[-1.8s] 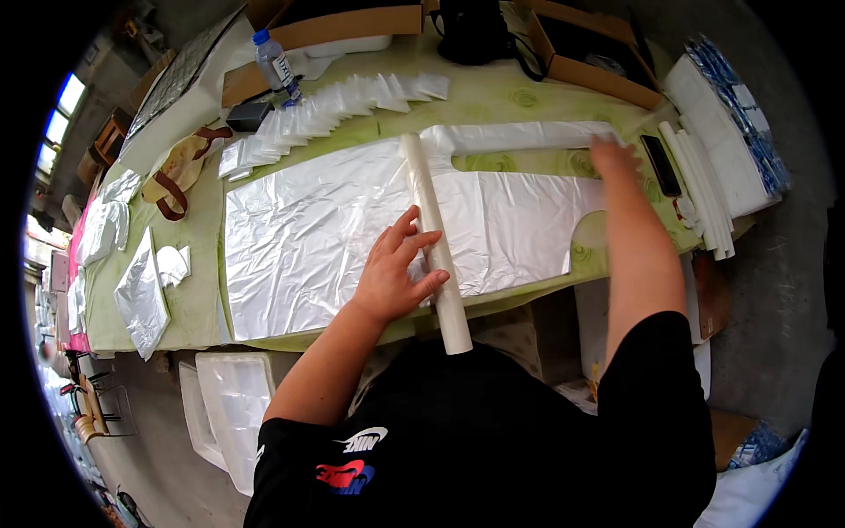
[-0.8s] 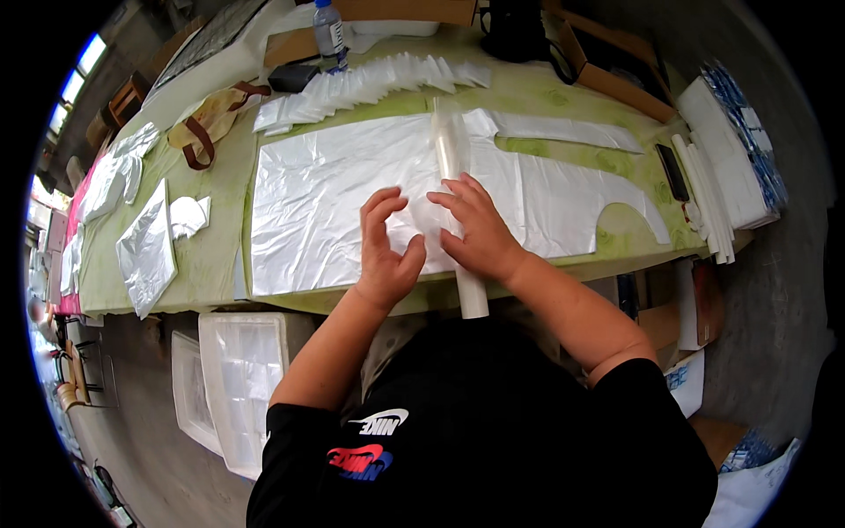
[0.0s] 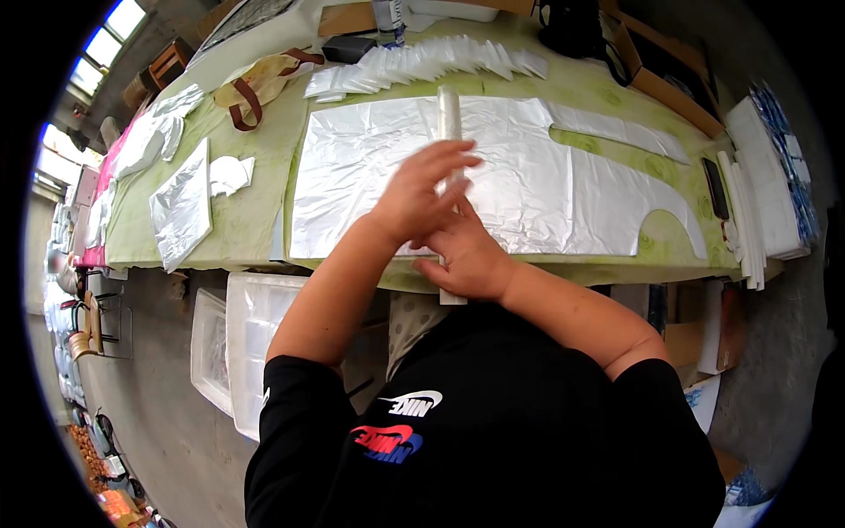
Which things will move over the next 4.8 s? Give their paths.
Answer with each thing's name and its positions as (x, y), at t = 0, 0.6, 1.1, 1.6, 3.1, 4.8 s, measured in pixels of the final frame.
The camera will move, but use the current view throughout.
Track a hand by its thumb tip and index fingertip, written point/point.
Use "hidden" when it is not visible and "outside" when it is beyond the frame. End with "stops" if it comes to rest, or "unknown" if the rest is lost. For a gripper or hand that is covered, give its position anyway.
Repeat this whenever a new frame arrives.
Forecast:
long translucent plastic tube: (450, 191) (337, 197) (298, 183) (450, 177) (522, 155) (537, 153)
white plastic apron: (376, 174) (335, 188) (299, 183) (449, 166) (466, 205) (496, 225)
left hand: (453, 182)/(463, 164) (340, 197)/(330, 160) (312, 174)/(286, 146) (458, 166)/(425, 132) (471, 301)/(480, 276) (448, 252)/(443, 194)
right hand: (424, 266)/(421, 249) (490, 291)/(488, 284) (500, 294)/(498, 283) (463, 293)/(480, 227) (566, 206)/(574, 178) (495, 303)/(482, 316)

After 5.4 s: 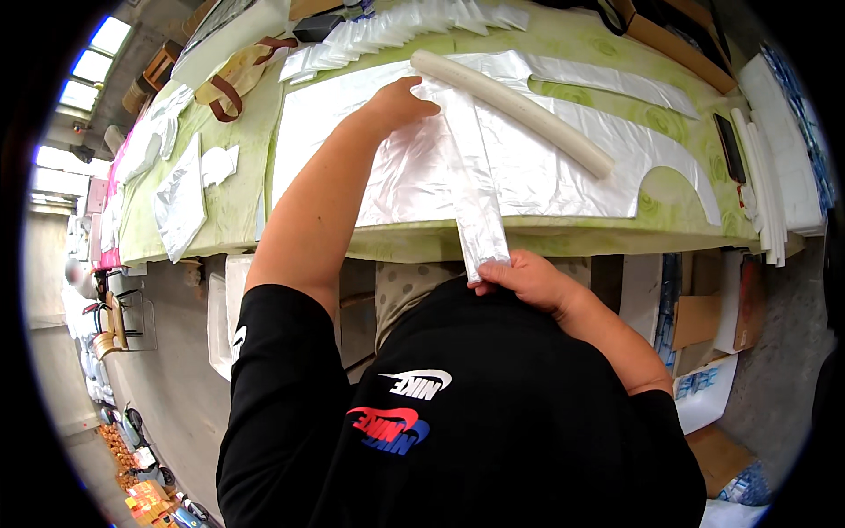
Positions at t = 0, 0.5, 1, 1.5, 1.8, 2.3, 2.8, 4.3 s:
white plastic apron: (475, 185) (468, 183) (467, 184) (469, 184) (470, 205) (478, 233) (480, 209) (476, 220)
left hand: (437, 110)/(420, 82) (437, 88)/(430, 75) (427, 125)/(422, 105) (440, 90)/(427, 87) (429, 175)/(454, 144) (467, 230)/(489, 198) (462, 232)/(465, 176) (450, 224)/(471, 198)
right hand: (479, 268)/(468, 281) (477, 268)/(468, 282) (477, 272)/(467, 285) (481, 274)/(470, 285) (478, 272)/(468, 285) (508, 284)/(509, 271) (488, 214)/(477, 201) (503, 228)/(493, 204)

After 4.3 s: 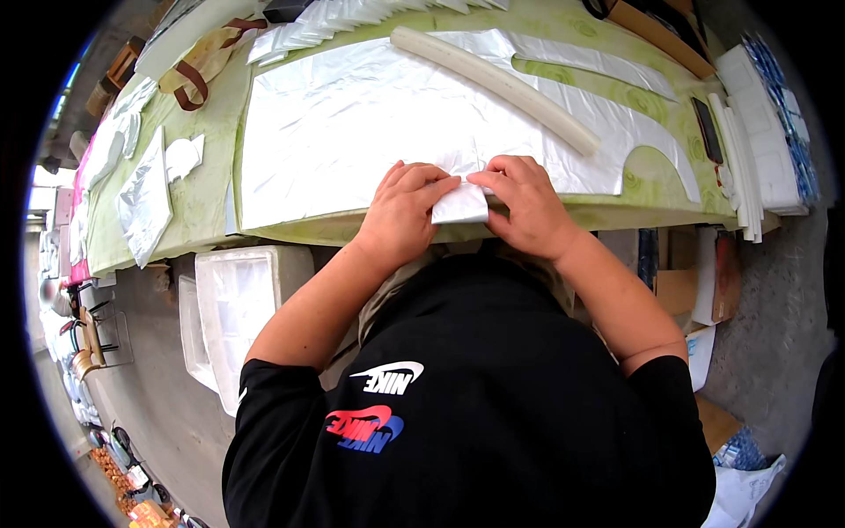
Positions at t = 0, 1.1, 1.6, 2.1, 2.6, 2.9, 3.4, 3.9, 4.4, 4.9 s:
white plastic apron: (461, 199) (457, 167) (444, 226) (467, 186) (462, 63) outside (492, 7) (488, 3) stops
left hand: (434, 205)/(454, 177) (456, 202)/(453, 159) (442, 223)/(449, 208) (449, 193)/(454, 176) (453, 76)/(449, 50) (498, 3)/outside (513, 15)/outside (499, 20)/outside (354, 157)/(339, 122) (356, 172)/(342, 141)
right hand: (489, 207)/(479, 183) (471, 166)/(464, 131) (460, 216)/(455, 189) (488, 164)/(492, 150) (514, 179)/(514, 170) (503, 189)/(503, 180) (499, 206)/(499, 194) (504, 191)/(504, 183) (511, 172)/(510, 165) (538, 166)/(536, 158)

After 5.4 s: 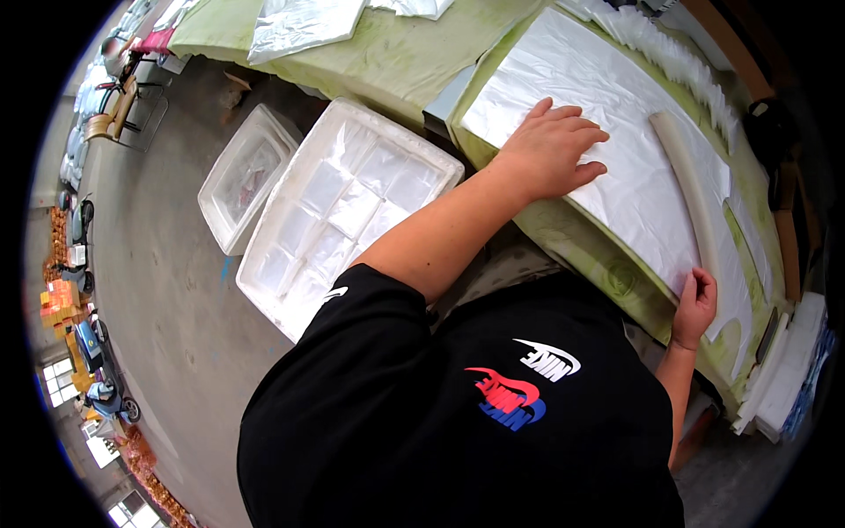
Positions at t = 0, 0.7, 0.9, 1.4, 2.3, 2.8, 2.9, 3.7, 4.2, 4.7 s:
stack of folded white plastic aprons: (714, 106) (714, 106) (714, 106) (714, 106) (724, 122) (720, 117) (720, 116) (736, 138) (731, 139) (726, 136)
left hand: (598, 169)/(600, 137) (571, 144)/(575, 132) (566, 141)/(568, 131) (558, 138)/(563, 126) (708, 113)/(684, 93) (723, 127)/(704, 100) (725, 129)/(707, 102) (725, 146)/(721, 122) (728, 154)/(726, 124) (725, 156)/(720, 107)
right hand: (690, 276)/(692, 269) (676, 265)/(679, 261) (674, 262)/(677, 258) (675, 270)/(678, 264) (719, 151)/(735, 140) (718, 136)/(732, 129) (719, 136)/(730, 129) (745, 143)/(755, 140) (747, 141)/(736, 127) (723, 156)/(731, 117)

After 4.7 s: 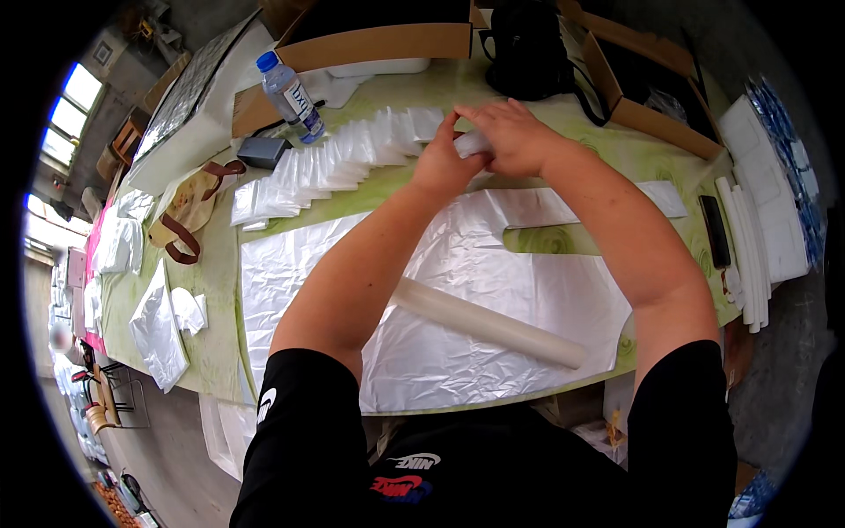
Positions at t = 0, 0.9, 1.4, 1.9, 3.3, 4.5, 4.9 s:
stack of folded white plastic aprons: (471, 143) (410, 355) (421, 353) (392, 447) (281, 430) hidden hidden
left hand: (490, 160)/(449, 112) (443, 393)/(374, 305) (424, 374)/(404, 336) (417, 464)/(356, 405) (292, 430)/(266, 421) (257, 410)/(235, 391) (257, 283)/(245, 251)
right hand: (492, 159)/(462, 111) (419, 367)/(417, 334) (430, 363)/(418, 341) (430, 435)/(411, 416) (396, 441)/(379, 417) (399, 449)/(381, 426) (455, 311)/(448, 275)

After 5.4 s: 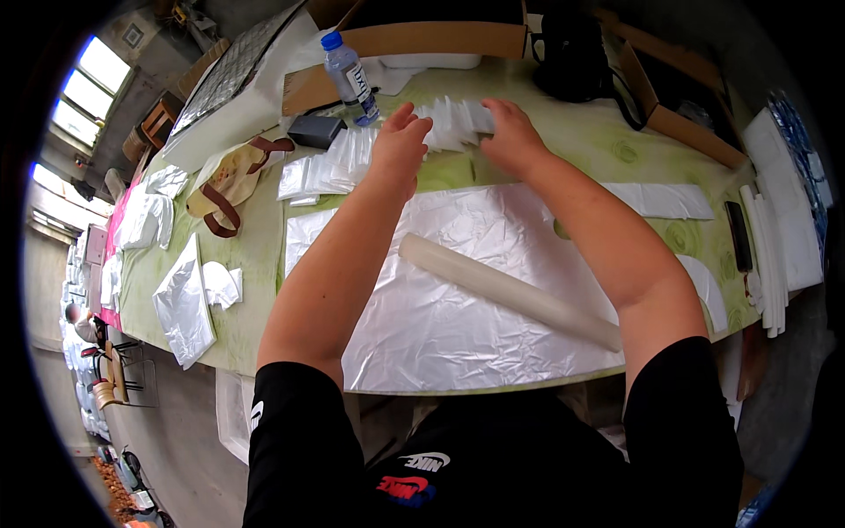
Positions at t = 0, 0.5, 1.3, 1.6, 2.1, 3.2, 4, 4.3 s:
stack of folded white plastic aprons: (459, 123) (455, 129) (471, 114) (480, 104) (426, 245) (441, 328) (439, 337) (434, 334)
left hand: (427, 121)/(408, 108) (438, 119)/(412, 116) (465, 93)/(428, 88) (464, 134)/(442, 80) (439, 253)/(421, 210) (446, 350)/(429, 306) (435, 347)/(430, 315) (447, 347)/(435, 322)
right hand: (491, 136)/(487, 101) (483, 127)/(475, 118) (460, 142)/(480, 102) (490, 120)/(493, 106) (477, 295)/(457, 239) (445, 340)/(443, 288) (446, 342)/(441, 301) (437, 338)/(442, 303)

